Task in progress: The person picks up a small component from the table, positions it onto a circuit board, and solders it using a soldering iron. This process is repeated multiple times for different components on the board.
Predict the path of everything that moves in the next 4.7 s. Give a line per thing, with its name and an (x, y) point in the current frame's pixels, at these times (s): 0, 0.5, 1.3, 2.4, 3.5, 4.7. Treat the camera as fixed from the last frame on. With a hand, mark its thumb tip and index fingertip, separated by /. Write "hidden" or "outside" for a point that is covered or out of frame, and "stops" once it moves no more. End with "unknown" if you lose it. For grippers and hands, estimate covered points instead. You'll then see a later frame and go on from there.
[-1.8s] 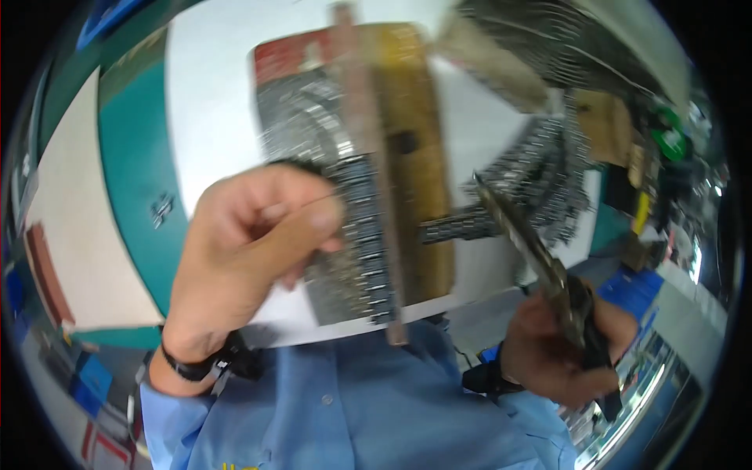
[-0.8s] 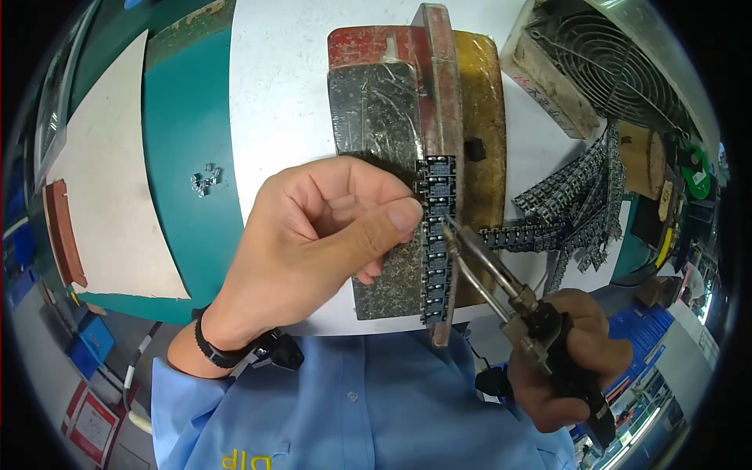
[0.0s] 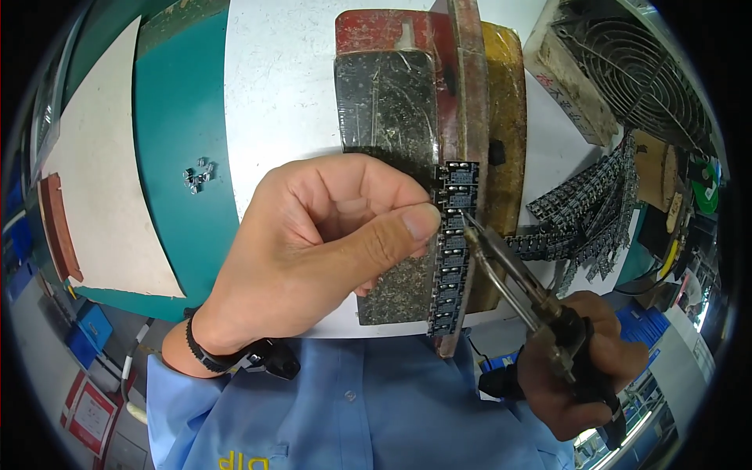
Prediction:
soldering iron with solder feed tube: (566, 329) (548, 329) (691, 261) (565, 349) (592, 331) outside
small black and silver component: (442, 216) (439, 220) hidden (457, 238) (468, 224) hidden
left hand: (425, 218)/(414, 222) (423, 221)/(412, 225) (533, 250)/(525, 254) (439, 233)/(431, 236) (450, 223)/(436, 230) outside
right hand: (572, 429)/(603, 341) (581, 411)/(595, 339) (698, 280)/(697, 261) (565, 445)/(602, 353) (611, 402)/(627, 321) outside

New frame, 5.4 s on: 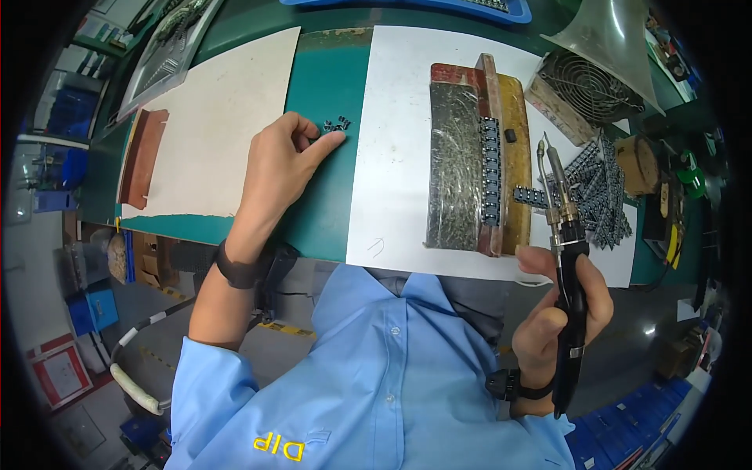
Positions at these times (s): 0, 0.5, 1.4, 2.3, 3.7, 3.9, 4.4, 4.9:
soldering iron with solder feed tube: (570, 241) (527, 152) (530, 167) (548, 159) (540, 155) (536, 151) (528, 119) (537, 102)
small black and silver component: (334, 132) (342, 112) (480, 185) (500, 179) (494, 176) (490, 170) (486, 143) (481, 117)
left hand: (329, 137)/(315, 140) (339, 112)/(335, 127) (470, 177)/(473, 191) (493, 187)/(491, 171) (487, 184)/(485, 168) (483, 178)/(480, 165) (474, 145)/(478, 150) (475, 111)/(472, 119)
right hand: (554, 332)/(585, 253) (506, 217)/(530, 167) (482, 211)/(513, 180) (508, 200)/(533, 166) (504, 193)/(530, 164) (500, 190)/(524, 164) (482, 152)/(491, 118) (519, 125)/(527, 101)

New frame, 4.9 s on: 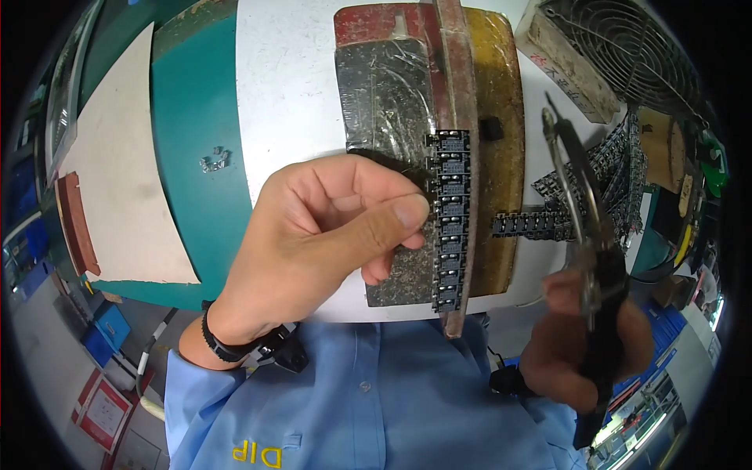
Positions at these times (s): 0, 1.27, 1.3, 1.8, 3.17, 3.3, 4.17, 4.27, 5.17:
soldering iron with solder feed tube: (605, 273) (564, 284) (563, 285) (551, 304) (531, 299) (540, 301) (535, 290) (530, 290) (577, 305)
small black and silver component: (431, 208) (437, 200) (438, 200) (432, 200) (424, 197) (426, 197) (428, 194) (425, 193) (447, 198)
left hand: (414, 202)/(411, 206) (423, 192)/(416, 196) (423, 193)/(415, 197) (416, 194)/(413, 199) (408, 191)/(402, 203) (408, 191)/(402, 203) (414, 184)/(405, 197) (408, 185)/(403, 197) (436, 193)/(428, 201)
right hand: (512, 356)/(576, 238) (544, 351)/(581, 263) (543, 354)/(581, 266) (555, 348)/(589, 273) (529, 381)/(583, 301) (536, 382)/(587, 302) (540, 356)/(581, 271) (537, 356)/(578, 272) (575, 397)/(598, 301)

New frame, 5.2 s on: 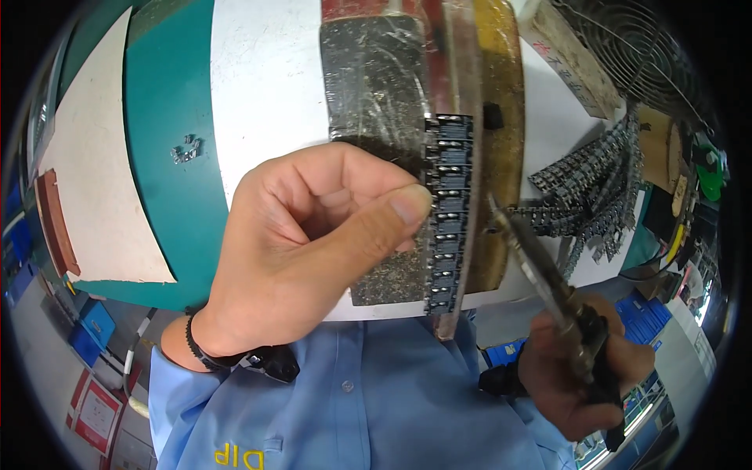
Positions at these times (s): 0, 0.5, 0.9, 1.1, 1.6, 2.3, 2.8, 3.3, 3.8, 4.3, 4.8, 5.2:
soldering iron with solder feed tube: (584, 327) (695, 250) (634, 319) (552, 337) (529, 319) (538, 317) (533, 340) (517, 327) (537, 339) (529, 346) (578, 411) (694, 238)
small black and silver component: (432, 200) (425, 212) (417, 223) (400, 208) (401, 200) (412, 203) (404, 208) (418, 203) (418, 206) (427, 188) stops
left hand: (419, 195)/(408, 204) (489, 233)/(481, 241) (377, 200)/(385, 217) (378, 202)/(373, 211) (372, 197)/(368, 208) (387, 202)/(381, 212) (360, 221)/(368, 224) (371, 220)/(367, 229) (378, 233)/(377, 233) (350, 215)/(368, 222) (296, 300)/(319, 278) (489, 231)/(485, 235)
right hand: (577, 426)/(608, 323) (699, 257)/(697, 240) (647, 402)/(667, 310) (550, 455)/(602, 347) (527, 435)/(584, 327) (539, 428)/(579, 331) (557, 437)/(564, 343) (540, 445)/(555, 336) (560, 442)/(561, 347) (542, 451)/(559, 351) outside/(618, 414) (705, 274)/(702, 244)

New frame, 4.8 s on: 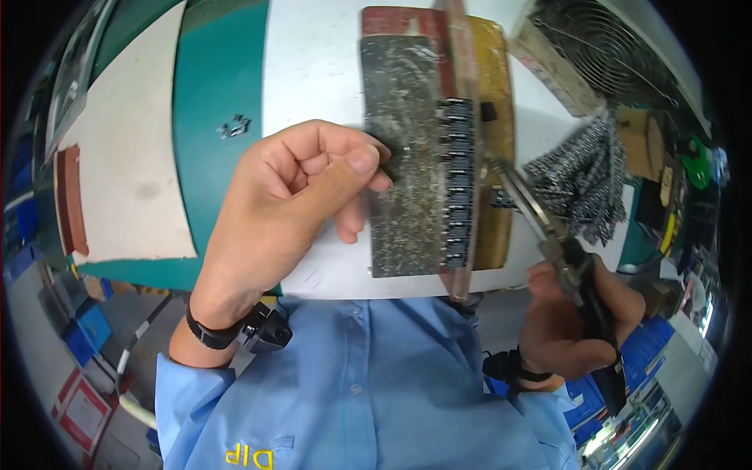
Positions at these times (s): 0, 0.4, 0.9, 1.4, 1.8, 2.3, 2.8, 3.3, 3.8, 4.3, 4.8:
soldering iron with solder feed tube: (572, 264) (667, 185) (569, 221) (517, 209) (518, 208) (512, 216) (566, 225) (668, 193) (618, 216) (531, 242) (525, 226)
small black and silver component: (444, 156) (444, 156) (444, 156) (427, 165) (426, 162) (424, 160) (435, 151) (430, 145) (424, 137) stops
left hand: (354, 160)/(366, 162) (465, 129)/(467, 143) (419, 126)/(413, 137) (411, 130)/(403, 140) (412, 129)/(404, 139) (410, 132)/(402, 144) (429, 127)/(422, 139) (426, 133)/(427, 142) (404, 123)/(410, 136) (396, 116)/(400, 138) (408, 128)/(402, 138)
right hand: (591, 344)/(612, 265) (684, 210)/(678, 192) (614, 289)/(597, 231) (532, 252)/(548, 208) (536, 250)/(549, 198) (533, 267)/(555, 198) (597, 284)/(599, 216) (670, 201)/(670, 189) (645, 310)/(633, 216) (605, 289)/(612, 229) (577, 247)/(591, 205)

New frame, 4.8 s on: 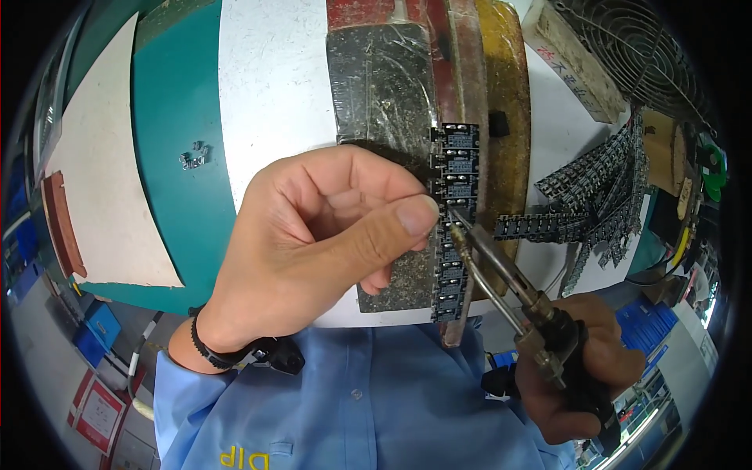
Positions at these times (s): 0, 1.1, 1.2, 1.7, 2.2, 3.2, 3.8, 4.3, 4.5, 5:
soldering iron with solder feed tube: (557, 331) (544, 327) (552, 328) (568, 338) (575, 405) outside outside outside outside outside
left hand: (423, 207)/(412, 208) (422, 204)/(411, 209) (419, 204)/(408, 205) (429, 208)/(425, 216) (225, 301)/(257, 290) (134, 274)/(123, 265) (136, 247)/(125, 255) outside outside outside
right hand: (606, 376)/(637, 322) (542, 379)/(583, 323) (545, 386)/(581, 319) (561, 422)/(595, 353) outside/(610, 424) outside outside outside outside outside

